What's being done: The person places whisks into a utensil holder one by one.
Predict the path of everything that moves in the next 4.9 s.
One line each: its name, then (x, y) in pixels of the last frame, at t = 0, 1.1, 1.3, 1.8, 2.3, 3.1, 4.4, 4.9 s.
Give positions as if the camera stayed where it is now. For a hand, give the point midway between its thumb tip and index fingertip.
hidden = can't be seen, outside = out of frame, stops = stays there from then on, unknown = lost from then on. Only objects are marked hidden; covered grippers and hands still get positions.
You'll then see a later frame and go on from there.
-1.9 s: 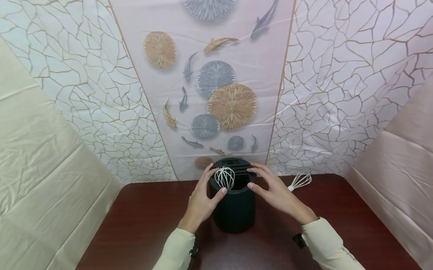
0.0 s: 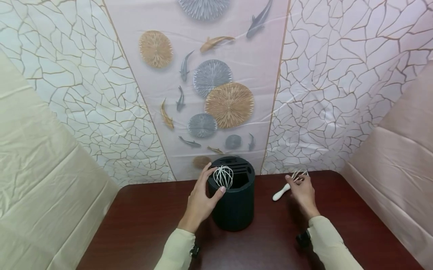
white whisk: (290, 184) (290, 184) (290, 184) (291, 185) (293, 185) (295, 183) (283, 172) (278, 169)
right hand: (297, 175) (294, 182) (294, 181) (295, 183) (296, 184) (300, 180) (288, 168) (282, 164)

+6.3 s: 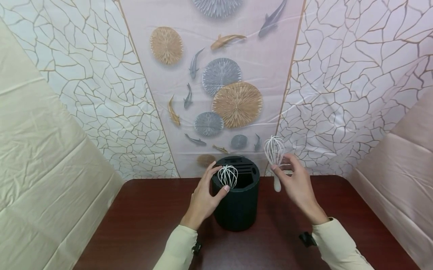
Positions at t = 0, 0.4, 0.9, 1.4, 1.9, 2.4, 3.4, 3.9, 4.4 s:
white whisk: (276, 164) (274, 163) (274, 160) (274, 156) (271, 153) (268, 149) (261, 145) (257, 146) (251, 152)
right hand: (278, 161) (276, 159) (276, 158) (276, 153) (274, 149) (270, 144) (263, 142) (260, 143) (255, 147)

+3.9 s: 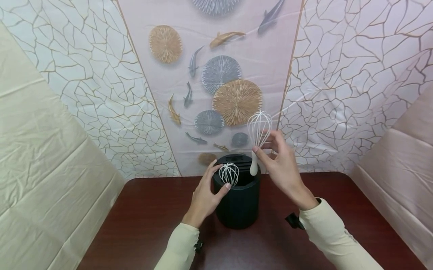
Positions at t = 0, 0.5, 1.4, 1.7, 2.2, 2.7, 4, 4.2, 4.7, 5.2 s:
white whisk: (258, 144) (252, 150) (247, 161) (246, 164) (245, 165) (245, 167) (249, 173) (247, 175) (245, 178) (245, 178)
right hand: (261, 140) (255, 145) (253, 149) (251, 153) (248, 155) (248, 155) (255, 164) (253, 165) (248, 168) (249, 170)

